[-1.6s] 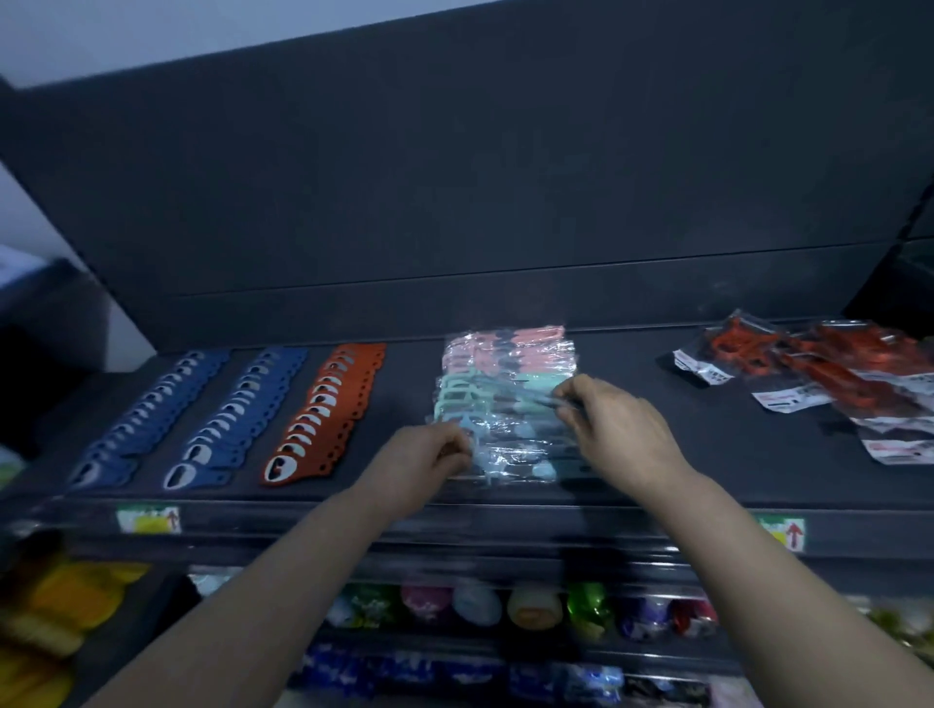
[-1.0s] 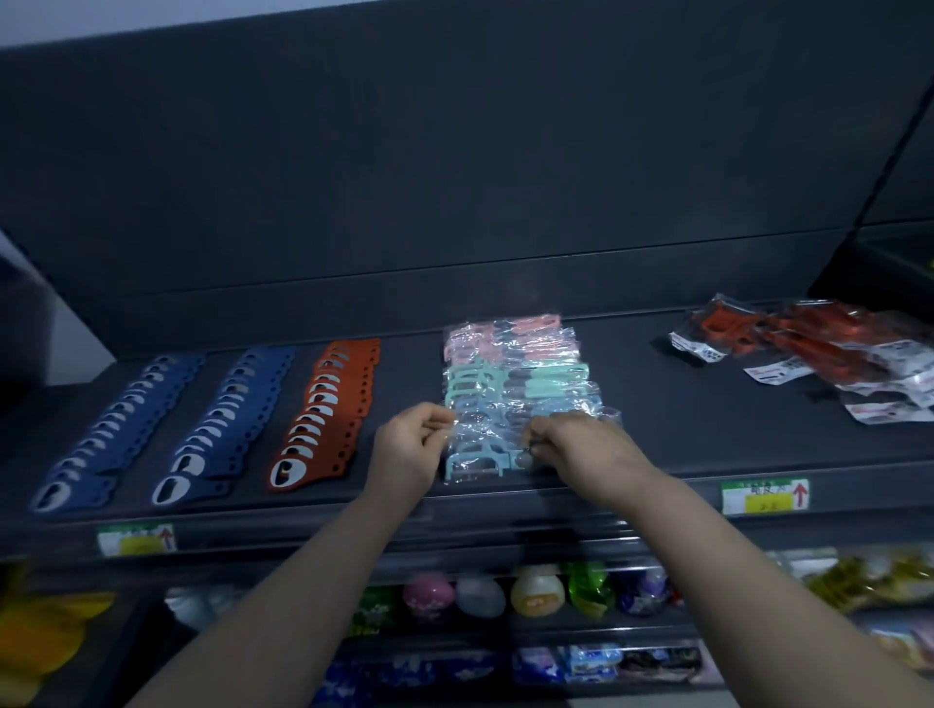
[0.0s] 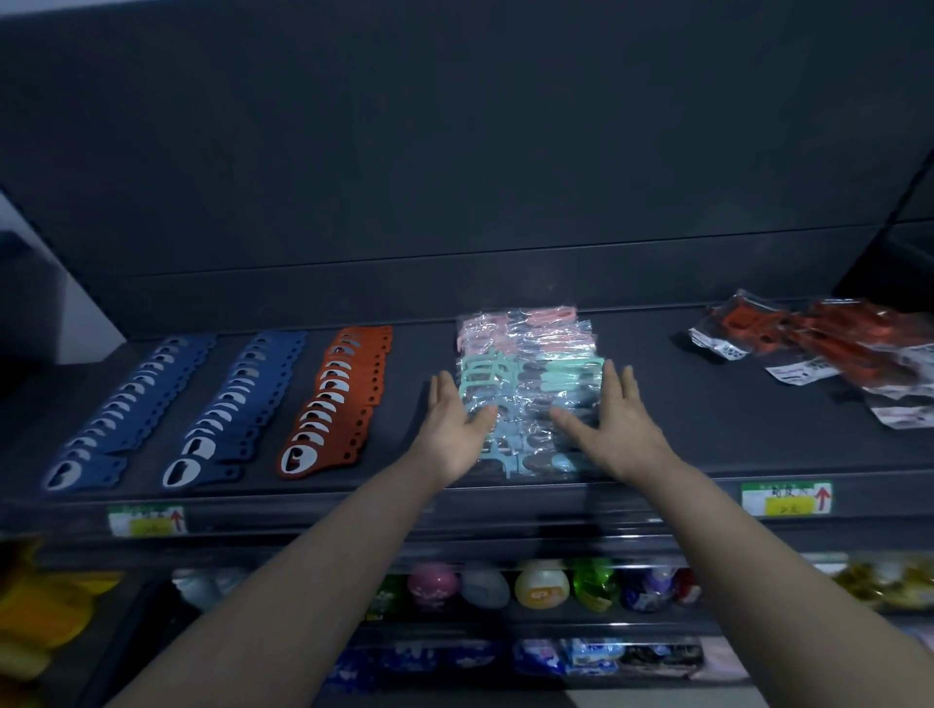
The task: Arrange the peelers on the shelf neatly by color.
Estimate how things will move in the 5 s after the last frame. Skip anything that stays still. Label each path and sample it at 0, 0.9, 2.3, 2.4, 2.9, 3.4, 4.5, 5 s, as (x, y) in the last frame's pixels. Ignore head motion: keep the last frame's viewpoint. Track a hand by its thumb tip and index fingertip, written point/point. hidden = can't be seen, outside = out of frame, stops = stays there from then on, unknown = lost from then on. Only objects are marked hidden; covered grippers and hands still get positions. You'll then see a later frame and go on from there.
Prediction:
bagged orange peeler: (740, 327) (740, 327) (741, 338) (726, 299) (717, 300) stops
bagged orange peeler: hidden hidden (791, 373) (791, 373) (791, 373) (767, 391) (725, 314) (725, 314)
bagged orange peeler: hidden hidden hidden hidden (814, 347) (797, 358) (782, 352) (730, 339)
left hand: (494, 404)/(441, 369) (693, 356)/(703, 348) (708, 326)/(702, 334) (694, 303)/(690, 306) (698, 337)/(725, 324) (704, 403)/(726, 372) (776, 370)/(776, 331) (727, 348)/(709, 315)
right hand: (550, 408)/(612, 358) (762, 358)/(733, 350) (799, 375)/(773, 363) (804, 376)/(781, 369) (798, 358)/(793, 329) (787, 366)/(771, 333) (803, 360)/(796, 298) (840, 377)/(835, 355)

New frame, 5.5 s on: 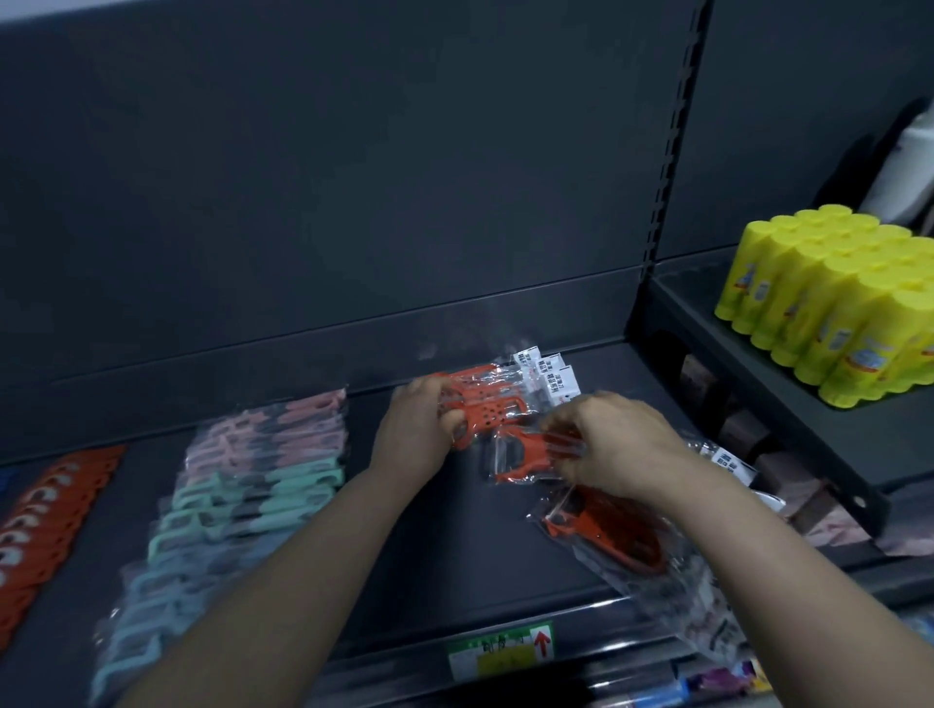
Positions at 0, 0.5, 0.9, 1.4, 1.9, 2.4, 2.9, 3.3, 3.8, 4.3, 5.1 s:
bagged orange peeler: (537, 451) (497, 438) (500, 415) (492, 416) stops
bagged orange peeler: hidden hidden (605, 437) (534, 460) (527, 457) (510, 433) (500, 425) stops
bagged orange peeler: hidden hidden hidden hidden (536, 496) (536, 496) (552, 485) (576, 481) (502, 384) (453, 372) (527, 457)
bagged orange peeler: hidden hidden hidden (578, 503) (577, 509) (581, 515) (586, 516) (590, 518) (579, 498) (565, 484) (574, 489)
bagged orange peeler: (610, 531) (610, 531) (618, 552) (628, 568) (624, 568) (627, 566) (622, 572) (627, 566) (616, 558) stops
left hand: (458, 414)/(457, 384) (440, 423)/(459, 401) (496, 431)/(519, 404) (521, 438)/(527, 433) (512, 462)/(512, 452) (485, 425)/(498, 423) (533, 515)/(515, 480) (535, 477)/(532, 464) (462, 389)/(455, 390) (420, 384)/(415, 387) (506, 452)/(501, 444)
right hand: (549, 463)/(532, 419) (511, 447)/(493, 394) (593, 520)/(647, 425) (593, 550)/(555, 452) (593, 553)/(549, 466) (590, 549)/(548, 483) (590, 553)/(559, 482) (592, 550)/(562, 482) (544, 475)/(542, 436) (521, 420)/(477, 393) (567, 522)/(548, 476)

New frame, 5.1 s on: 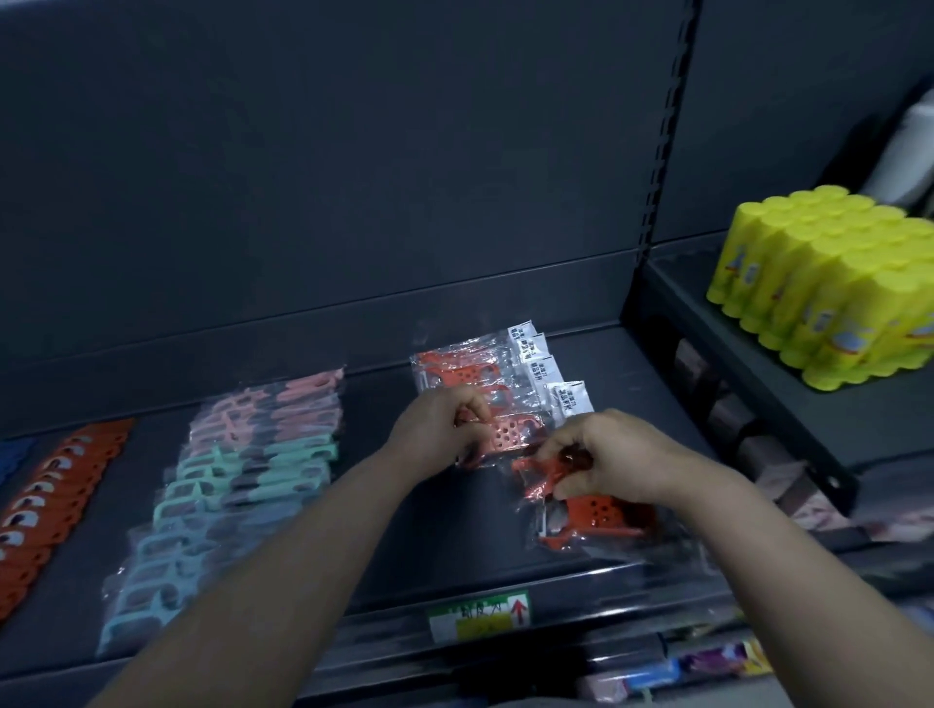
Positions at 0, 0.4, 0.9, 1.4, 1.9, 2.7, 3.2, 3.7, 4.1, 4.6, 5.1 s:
bagged orange peeler: (508, 434) (490, 413) (505, 439) stops
bagged orange peeler: (558, 467) (517, 451) (516, 455) (514, 449) (510, 461) stops
bagged orange peeler: (591, 509) (591, 509) (581, 498) (603, 469) (555, 441) (531, 507) (509, 491) (505, 487) (502, 477) (493, 478) (493, 478)
bagged orange peeler: (598, 531) (598, 531) (584, 525) (611, 489) (569, 426) (583, 456) (525, 527) (518, 529) (517, 532) stops
left hand: (493, 431)/(488, 423) (470, 404)/(474, 396) (503, 479)/(502, 439) (498, 471)/(498, 435) (505, 507)/(488, 427) (486, 507)/(485, 483) (465, 486)/(459, 477) (463, 480)/(455, 475) (455, 471)/(449, 458) (443, 433)/(460, 422) (433, 387)/(444, 383)
right hand: (547, 498)/(532, 454) (507, 481)/(493, 435) (557, 552)/(563, 476) (609, 510)/(640, 471) (556, 459)/(599, 434) (579, 493)/(597, 461) (524, 561)/(498, 467) (504, 541)/(487, 468) (498, 550)/(472, 492) (487, 483)/(494, 420) (489, 430)/(505, 374)

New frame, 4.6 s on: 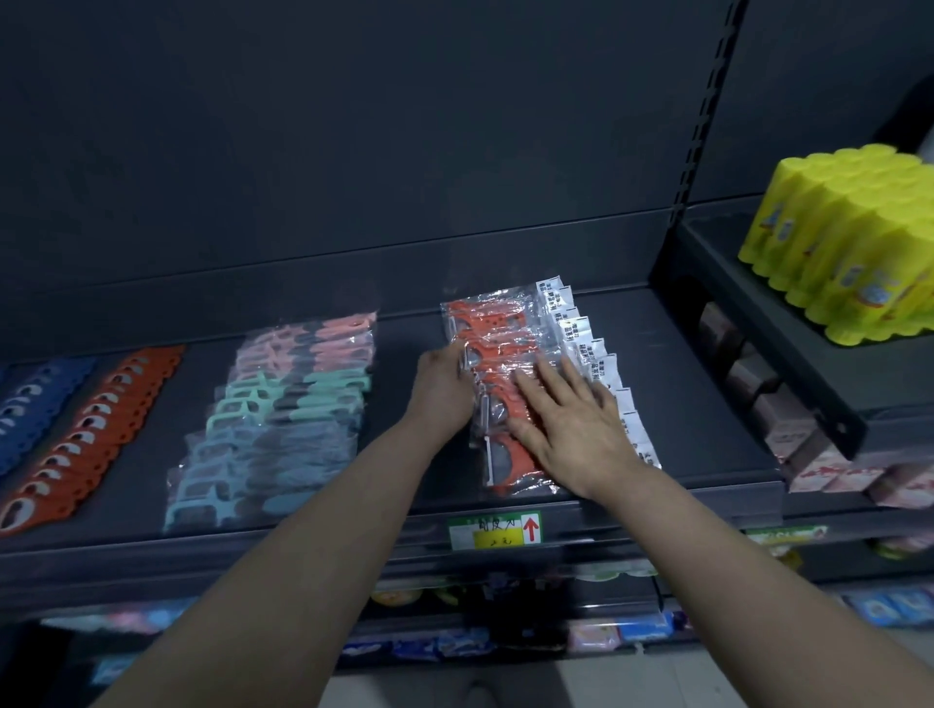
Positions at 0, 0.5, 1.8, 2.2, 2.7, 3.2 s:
row of bagged pastel peelers: (283, 418) (283, 418) (282, 419) (293, 415) (315, 412) (321, 413)
left hand: (469, 372)/(486, 364) (464, 329)/(474, 326) (197, 411)/(181, 392) (229, 398)/(242, 403) (246, 325)/(235, 328) (243, 335)/(238, 327)
right hand: (509, 415)/(519, 362) (514, 368)/(533, 321) (300, 414)/(346, 372) (317, 412)/(359, 370) (310, 375)/(359, 331) (326, 372)/(370, 340)

